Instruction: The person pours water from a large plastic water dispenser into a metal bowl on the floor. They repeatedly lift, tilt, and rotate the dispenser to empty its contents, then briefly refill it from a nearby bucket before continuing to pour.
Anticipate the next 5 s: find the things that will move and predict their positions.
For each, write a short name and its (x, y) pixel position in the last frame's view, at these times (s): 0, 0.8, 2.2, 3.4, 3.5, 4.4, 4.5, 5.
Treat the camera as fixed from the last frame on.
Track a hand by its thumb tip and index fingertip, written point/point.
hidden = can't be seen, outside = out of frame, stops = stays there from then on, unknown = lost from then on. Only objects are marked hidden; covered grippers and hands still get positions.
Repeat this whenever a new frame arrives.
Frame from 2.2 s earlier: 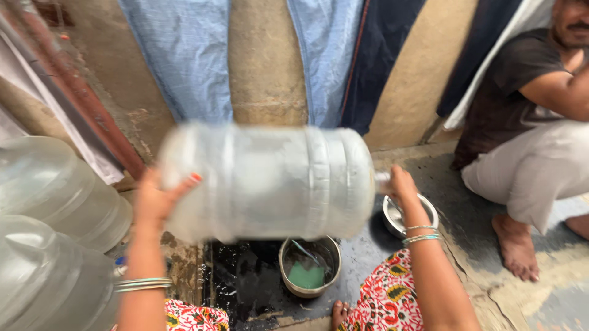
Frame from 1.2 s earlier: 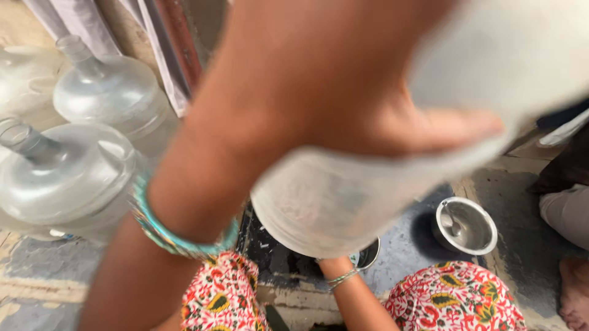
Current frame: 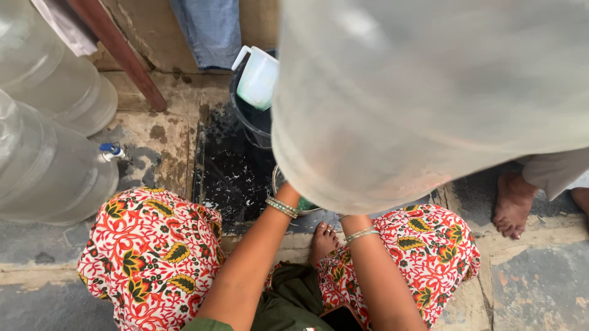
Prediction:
large clear plastic water jug: (414, 87) outside (354, 1) (167, 74) (155, 83) (206, 145) (203, 150) (199, 143)
white plastic pitcher: (259, 79) (259, 79) hidden hidden hidden (276, 85) (274, 87) (294, 103)
left hand: (331, 158)/(316, 135) (346, 119)/(331, 98) (324, 141)/(315, 128) (280, 140)/(271, 133) (285, 132)/(278, 124) (208, 122)/(252, 102) (199, 132)/(241, 109) (173, 125)/(226, 111)
right hand: (353, 160)/(339, 150) (333, 115)/(320, 104) (328, 131)/(315, 119) (307, 125)/(296, 119) (308, 130)/(299, 127) (282, 96)/(301, 62) (275, 92)/(297, 58) (307, 96)/(303, 103)

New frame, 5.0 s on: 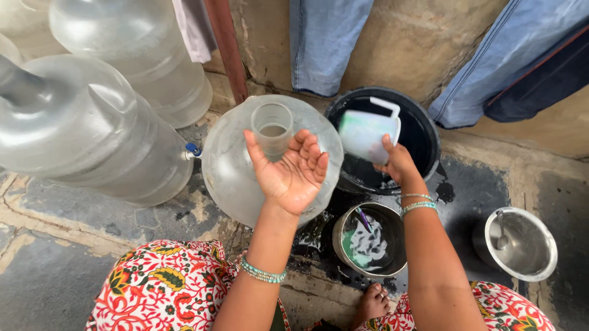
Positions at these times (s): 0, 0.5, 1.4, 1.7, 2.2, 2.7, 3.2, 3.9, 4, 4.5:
large clear plastic water jug: (269, 164) (269, 164) (278, 153) (282, 152) (278, 155) (276, 155) (284, 149) (360, 85) (369, 78) (330, 133)
white plastic pitcher: (368, 134) (393, 137) (375, 91) (381, 89) (378, 88) (409, 111) (388, 150) hidden hidden hidden
left hand: (249, 133)/(305, 134) (262, 113)/(274, 123) (286, 65)/(313, 74) (290, 62)/(304, 84) (291, 80)/(294, 98) (332, 152)/(268, 106) (228, 135)/(230, 127) (181, 104)/(176, 98) (188, 77)/(192, 61) (241, 70)/(224, 62)
right hand: (384, 131)/(376, 136) (389, 131)/(400, 127) (374, 92)/(380, 68) (371, 91)/(377, 68) (355, 90)/(358, 68) (391, 98)/(403, 76) (390, 153)/(395, 141) (575, 45)/(569, 44) (581, 73)/(563, 83) (475, 155)/(453, 168)

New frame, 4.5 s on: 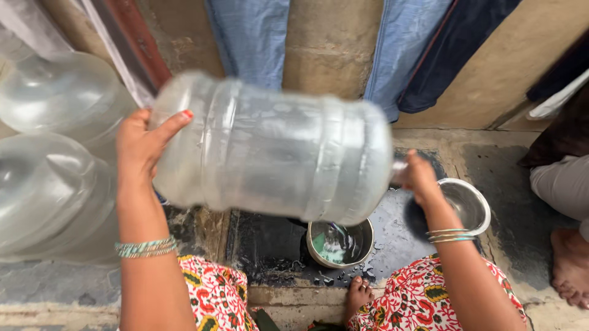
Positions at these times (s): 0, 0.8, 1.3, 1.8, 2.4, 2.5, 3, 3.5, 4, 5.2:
large clear plastic water jug: (274, 149) (305, 150) (294, 154) (298, 115) (306, 138) (306, 131) (307, 167) (309, 126) (303, 163) (296, 124)
left hand: (186, 115)/(169, 112) (205, 129)/(200, 115) (209, 133)/(191, 117) (131, 143)/(144, 95) (186, 139)/(186, 113) (146, 137)/(152, 103) (221, 136)/(200, 136) (154, 126)/(154, 95) (211, 131)/(187, 136) (121, 108)/(144, 97)
right hand: (411, 145)/(399, 160) (448, 150)/(433, 163) (436, 155)/(425, 166) (484, 140)/(462, 133) (471, 144)/(461, 153) (491, 145)/(481, 145) (431, 171)/(429, 168) (482, 142)/(460, 135) (442, 151)/(432, 164) (469, 145)/(459, 137)

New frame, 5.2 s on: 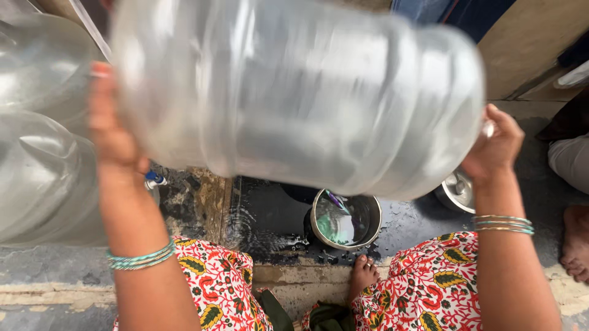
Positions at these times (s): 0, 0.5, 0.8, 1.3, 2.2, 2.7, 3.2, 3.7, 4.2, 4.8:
large clear plastic water jug: (299, 94) (318, 140) (317, 140) (311, 139) (314, 136) (311, 136) (308, 135) (306, 138) (303, 139) (309, 140)
left hand: (105, 77)/(130, 64) (221, 106)/(209, 109) (231, 111)/(212, 112) (222, 109)/(207, 109) (228, 106)/(210, 106) (226, 106)/(208, 107) (222, 105)/(206, 106) (223, 105)/(206, 106) (223, 109)/(207, 111) (223, 108)/(205, 111)
right hand: (483, 115)/(472, 106) (453, 126)/(447, 131) (450, 131)/(444, 138) (447, 126)/(455, 132) (466, 259)/(469, 250) (466, 263)/(469, 256) (466, 248)/(469, 243) (403, 153)/(417, 115) (398, 140)/(431, 109) (338, 160)/(376, 112)

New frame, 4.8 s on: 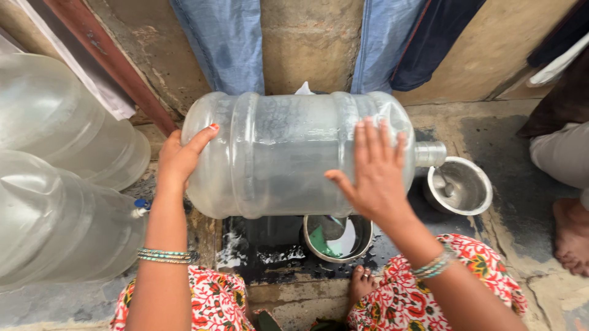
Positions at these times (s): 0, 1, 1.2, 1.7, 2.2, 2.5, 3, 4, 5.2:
right hand: (327, 172)/(359, 124) (437, 134)/(448, 136) (427, 151)/(446, 147) (421, 151)/(441, 146) (423, 148)/(442, 146) (427, 135)/(437, 152) (428, 136)/(438, 152) (427, 136)/(437, 150) (432, 126)/(421, 141)

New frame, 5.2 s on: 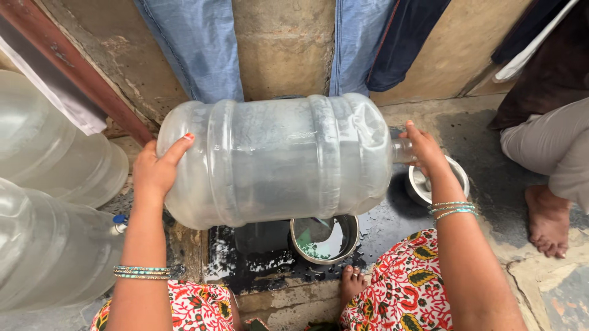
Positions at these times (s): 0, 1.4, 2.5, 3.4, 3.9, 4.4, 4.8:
large clear plastic water jug: (276, 160) (270, 162) (272, 163) (274, 160) (275, 161) (277, 129) (267, 137)
left hand: (189, 140)/(171, 144) (181, 139)/(165, 143) (182, 140)/(165, 143) (182, 138)/(165, 141) (169, 130)/(168, 138) (159, 143)/(159, 120) (170, 142)/(150, 117)
right hand: (408, 121)/(400, 136) (395, 134)/(399, 155) (393, 127)/(407, 124) (372, 121)/(376, 105) (404, 124)/(413, 137) (429, 114)/(417, 121) (415, 122)/(404, 133)

